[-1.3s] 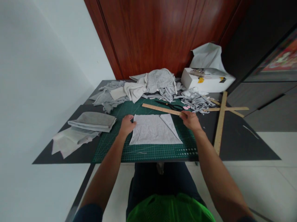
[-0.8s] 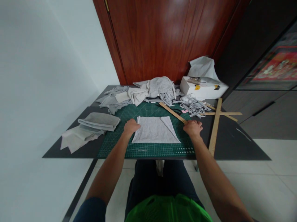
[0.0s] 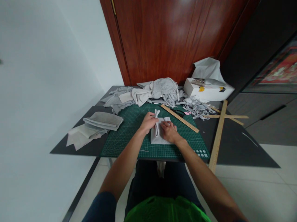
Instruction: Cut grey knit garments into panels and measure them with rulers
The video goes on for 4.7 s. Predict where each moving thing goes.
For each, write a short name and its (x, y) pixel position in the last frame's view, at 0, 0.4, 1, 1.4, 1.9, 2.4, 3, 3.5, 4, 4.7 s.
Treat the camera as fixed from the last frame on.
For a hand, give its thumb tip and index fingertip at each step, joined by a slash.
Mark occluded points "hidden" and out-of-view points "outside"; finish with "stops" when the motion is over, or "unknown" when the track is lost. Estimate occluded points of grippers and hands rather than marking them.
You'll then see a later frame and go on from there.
short wooden ruler: (179, 118) (179, 118) (179, 118) (179, 118) (179, 118) (179, 118) (179, 118) (179, 118) (179, 116) (197, 122)
rectangular grey fabric panel: (160, 131) (169, 131) (166, 131) (162, 129) (135, 123) (106, 119) (109, 120) stops
left hand: (159, 121)/(156, 115) (172, 126)/(170, 121) (159, 129)/(159, 128) (158, 125)/(157, 123) (131, 124)/(128, 118) unknown
right hand: (163, 132)/(159, 125) (174, 127)/(169, 124) (172, 129)/(172, 122) (166, 124)/(167, 119) (141, 124)/(143, 115) (117, 118)/(114, 113) (125, 118)/(123, 118) (156, 118)/(154, 115) (176, 117)/(176, 115) (199, 124)/(199, 124)

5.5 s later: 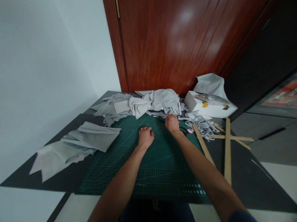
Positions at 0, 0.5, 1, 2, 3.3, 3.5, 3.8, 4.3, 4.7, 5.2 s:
large grey knit garment piece: (165, 100) (165, 100) (165, 100) (158, 131) (166, 137) (161, 131) (153, 136) (160, 145) (161, 151) (162, 142)
left hand: (151, 132)/(152, 129) (150, 133)/(152, 129) (150, 133)/(152, 129) (143, 127)/(143, 128) (162, 148)/(163, 144) (157, 130)/(156, 132) (143, 120)/(150, 124) (149, 136)/(149, 127) (158, 142)/(160, 133) (142, 122)/(141, 122)
right hand: (167, 118)/(166, 115) (166, 111)/(164, 109) (165, 112)/(163, 109) (169, 133)/(169, 131) (178, 129)/(172, 120) (180, 124)/(175, 121) (170, 132)/(163, 129) (174, 140)/(174, 145) (162, 137)/(162, 138) (181, 127)/(180, 125)

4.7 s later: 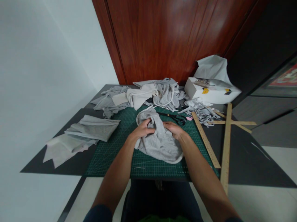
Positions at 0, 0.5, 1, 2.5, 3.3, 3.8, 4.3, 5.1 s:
large grey knit garment piece: (158, 138) (159, 130) (159, 130) (154, 132) (158, 136) (158, 125) (160, 128) (156, 129)
left hand: (155, 130)/(157, 122) (138, 112)/(138, 113) (140, 117)/(138, 118) (130, 113)/(130, 113) (143, 118)/(142, 122) (131, 111)/(130, 106) (125, 111)/(127, 104) (121, 117)/(124, 109)
right hand: (159, 125)/(159, 127) (177, 114)/(176, 113) (184, 111)/(178, 112) (177, 121)/(176, 118) (172, 115)/(171, 111) (193, 107)/(190, 105) (195, 101)/(193, 102) (190, 123)/(185, 117)

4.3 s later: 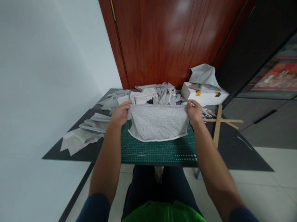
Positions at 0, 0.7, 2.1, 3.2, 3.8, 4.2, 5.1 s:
large grey knit garment piece: (158, 122) (155, 124) (158, 132) (157, 134) (159, 135) (160, 134) (163, 135)
left hand: (130, 108)/(131, 102) (126, 114)/(129, 107) (135, 116)/(135, 112) (140, 127)/(136, 129) (134, 130)/(132, 130) unknown
right hand: (186, 101)/(185, 102) (184, 119)/(179, 114) (178, 118)/(176, 115) (154, 121)/(151, 125) (149, 122)/(149, 125) (133, 143)/(129, 136) (155, 123)/(154, 123)

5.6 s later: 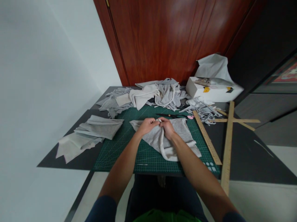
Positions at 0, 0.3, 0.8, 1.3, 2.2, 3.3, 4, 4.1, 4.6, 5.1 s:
large grey knit garment piece: (167, 138) (166, 137) (166, 138) (166, 139) (166, 138) (166, 138) (166, 139) (166, 138) (160, 132) (146, 130)
left hand: (161, 121)/(154, 126) (157, 122)/(155, 125) (158, 123)/(153, 126) (155, 123)/(155, 124) (155, 122)/(155, 122) (156, 121)/(156, 123) (155, 121)/(155, 122) (154, 121)/(154, 121) (138, 113)/(136, 112) (107, 111)/(105, 112)
right hand: (159, 124)/(158, 121) (158, 119)/(159, 121) (158, 120)/(158, 122) (158, 119)/(157, 122) (153, 123)/(153, 121) (156, 121)/(155, 120) (155, 121)/(156, 121) (154, 125)/(155, 123) (165, 141)/(161, 138) (182, 140)/(179, 138)

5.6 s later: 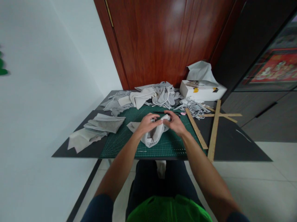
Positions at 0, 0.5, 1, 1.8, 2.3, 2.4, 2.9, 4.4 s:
left hand: (161, 122)/(160, 119) (162, 124)/(160, 121) (158, 123)/(158, 119) (154, 118)/(154, 118) (164, 124)/(160, 123) (163, 123)/(160, 123) (160, 124)/(157, 121) (156, 119)/(157, 119)
right hand: (162, 121)/(163, 112) (160, 121)/(163, 116) (160, 118)/(160, 121) (161, 119)/(162, 122) (164, 123)/(160, 123) (165, 122)/(160, 121) (161, 121)/(162, 123) (160, 120)/(162, 124)

